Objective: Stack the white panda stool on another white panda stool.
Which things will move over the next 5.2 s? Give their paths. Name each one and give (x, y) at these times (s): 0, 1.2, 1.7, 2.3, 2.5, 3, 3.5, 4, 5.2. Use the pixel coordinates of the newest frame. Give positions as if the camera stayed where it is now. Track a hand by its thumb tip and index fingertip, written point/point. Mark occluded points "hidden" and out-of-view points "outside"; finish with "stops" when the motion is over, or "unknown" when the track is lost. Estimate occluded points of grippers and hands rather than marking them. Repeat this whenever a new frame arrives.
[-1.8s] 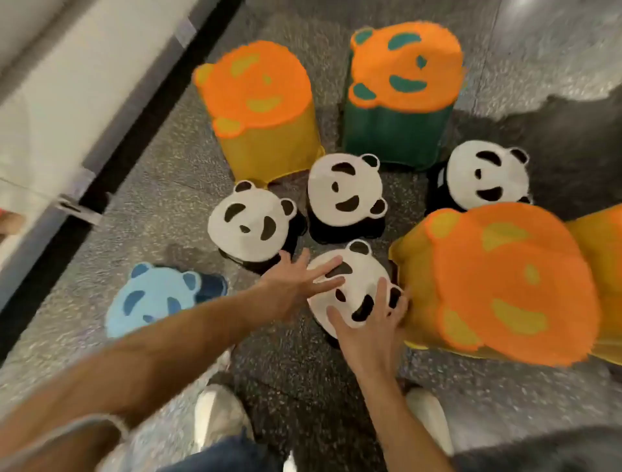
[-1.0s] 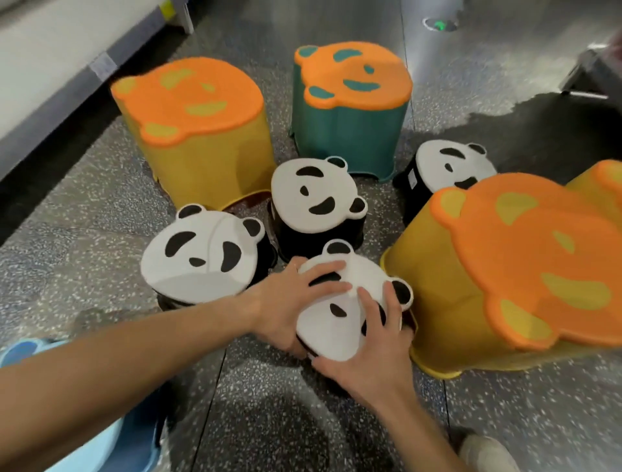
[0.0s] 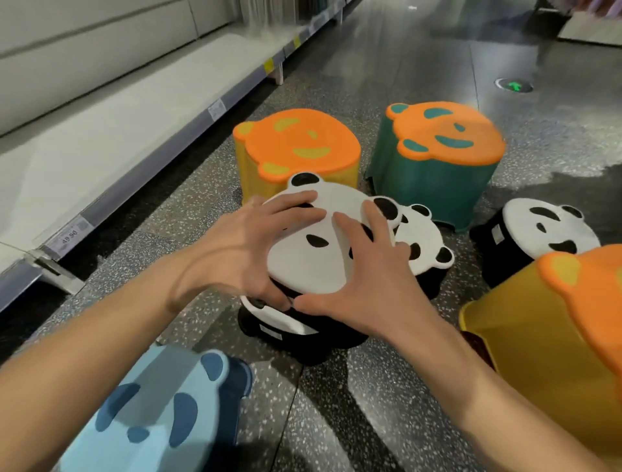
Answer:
white panda stool: (326, 248) (313, 300) (303, 319) (303, 319) (303, 319) (303, 319) (303, 319) hidden hidden
white panda stool: (424, 248) (409, 247) (404, 248) (417, 262) (414, 262) (419, 208) (328, 249) (303, 292) (254, 272)
left hand: (292, 308)/(321, 211) (380, 282)/(369, 251) (370, 253)/(406, 210) (397, 299)/(430, 237) (403, 296)/(434, 236) (414, 249)/(446, 184) (347, 315)/(358, 220) (311, 350)/(308, 263) (529, 240)/(547, 180)
right hand: (297, 306)/(333, 213) (396, 257)/(406, 209) (383, 262)/(431, 226) (419, 293)/(438, 234) (422, 299)/(439, 234) (439, 260)/(457, 177) (374, 320)/(371, 212) (347, 353)/(321, 273) (542, 224)/(538, 186)

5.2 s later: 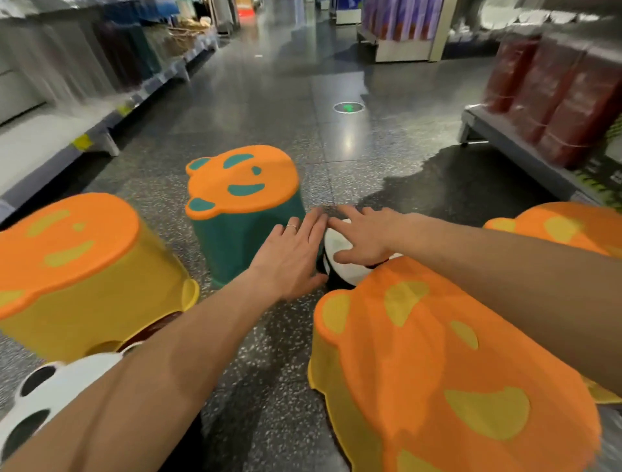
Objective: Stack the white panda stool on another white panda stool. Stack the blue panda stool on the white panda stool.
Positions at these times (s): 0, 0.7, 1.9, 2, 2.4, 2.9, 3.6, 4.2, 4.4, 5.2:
white panda stool: (350, 255) (360, 248) (341, 228) (340, 211) (230, 185) outside (71, 438) (84, 423) stops
left hand: (330, 274)/(322, 211) (361, 278)/(368, 262) (338, 275)/(331, 213) (336, 259)/(326, 194) (229, 255)/(199, 164) outside outside/(25, 419) outside outside outside
right hand: (334, 255)/(326, 215) (380, 269)/(358, 235) (353, 282)/(336, 197) (348, 273)/(335, 178) (232, 282)/(220, 143) outside outside/(43, 414) outside outside outside

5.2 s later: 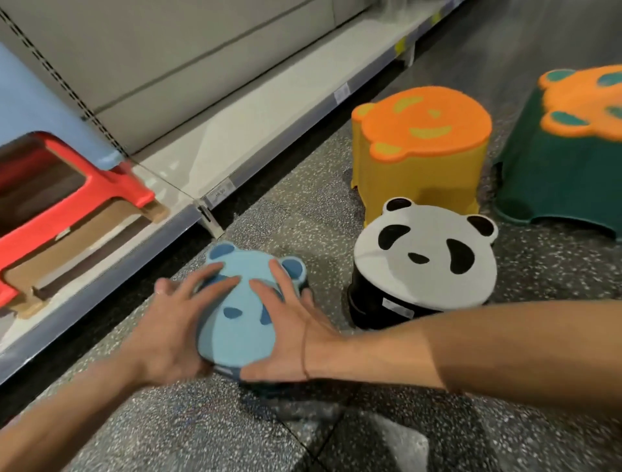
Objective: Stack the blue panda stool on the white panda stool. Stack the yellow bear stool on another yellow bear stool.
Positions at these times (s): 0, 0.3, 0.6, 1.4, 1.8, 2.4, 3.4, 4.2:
blue panda stool: (243, 311) (240, 234) (337, 192) (398, 264) (378, 246) stops
left hand: (217, 374)/(237, 278) (213, 303)/(226, 193) (317, 268)/(335, 132) (402, 307)/(411, 213) outside outside unknown
right hand: (246, 374)/(250, 280) (239, 303)/(244, 191) (347, 258)/(357, 130) (459, 334)/(432, 238) (604, 337)/(588, 244) outside outside outside

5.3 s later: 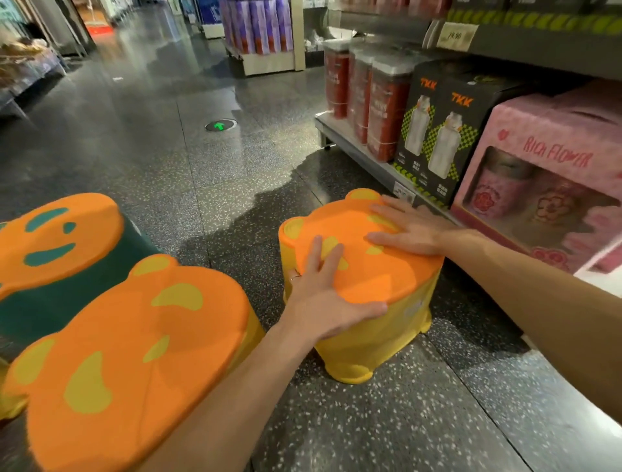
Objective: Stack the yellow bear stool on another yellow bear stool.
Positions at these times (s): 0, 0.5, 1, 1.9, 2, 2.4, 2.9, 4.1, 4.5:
yellow bear stool with orange top: (360, 277) (371, 241) (247, 131) (210, 324) (218, 330) (223, 321) (246, 322) stops
left hand: (387, 305)/(344, 244) (364, 267)/(332, 214) (126, 155)/(109, 43) (53, 428)/(45, 323) (101, 434)/(77, 336) (98, 390)/(95, 317) outside outside outside
right hand: (367, 236)/(369, 206) (362, 211)/(372, 170) (174, 50)/outside (82, 304)/(102, 245) (106, 319)/(122, 263) (129, 317)/(160, 258) outside outside outside

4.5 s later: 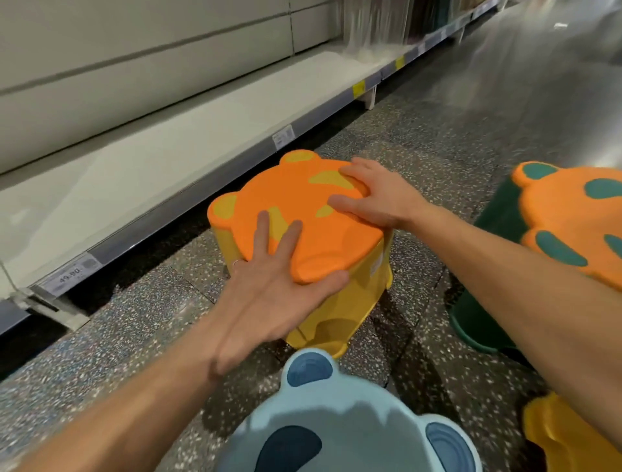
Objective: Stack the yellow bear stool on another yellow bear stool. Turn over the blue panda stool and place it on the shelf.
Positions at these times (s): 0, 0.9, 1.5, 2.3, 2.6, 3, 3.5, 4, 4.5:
blue panda stool: (345, 428) (345, 428) (345, 428) (345, 428) (345, 428) (345, 428) (345, 428) (345, 428) outside
yellow bear stool with orange top: (306, 243) (321, 248) (369, 145) hidden hidden outside outside outside outside
left hand: (352, 273)/(306, 217) (319, 253)/(291, 210) (357, 226)/(329, 120) unknown
right hand: (327, 199)/(340, 168) (317, 224)/(338, 181) (384, 152)/(469, 32) unknown

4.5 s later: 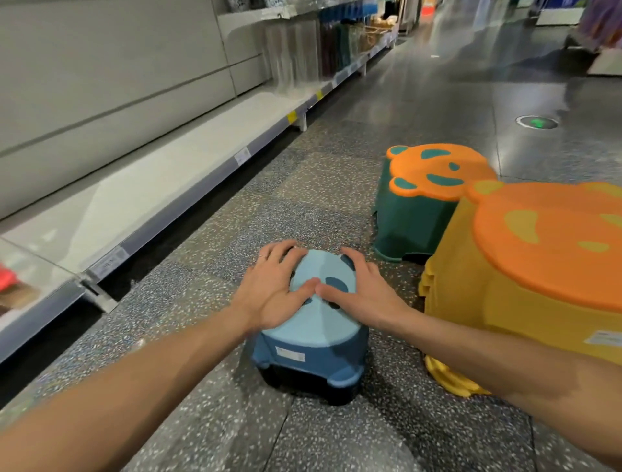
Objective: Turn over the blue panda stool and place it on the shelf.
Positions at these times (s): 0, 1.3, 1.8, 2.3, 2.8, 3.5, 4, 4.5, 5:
white panda stool: (309, 380) hidden hidden (289, 276) (269, 274) (160, 189) (23, 142) (30, 156) (37, 151)
white panda stool: hidden hidden hidden (285, 259) (254, 241) (119, 142) outside (22, 143) (31, 142)
blue panda stool: (313, 321) (291, 349) (294, 386) (282, 360) (269, 334) (178, 227) (63, 184) (76, 192) (82, 198)
left hand: (319, 278)/(305, 250) (332, 318)/(317, 273) (316, 359)/(290, 320) (273, 305)/(272, 295) (243, 314)/(250, 296) (142, 222)/(149, 207) (37, 182)/(19, 163) (45, 171)/(29, 173) (45, 163)/(31, 167)
right hand: (316, 286)/(343, 246) (337, 283)/(326, 259) (258, 292)/(269, 281) (284, 299)/(280, 265) (244, 316)/(242, 263) (146, 226)/(124, 178) (23, 165)/outside (29, 168)/outside (43, 146)/(44, 141)

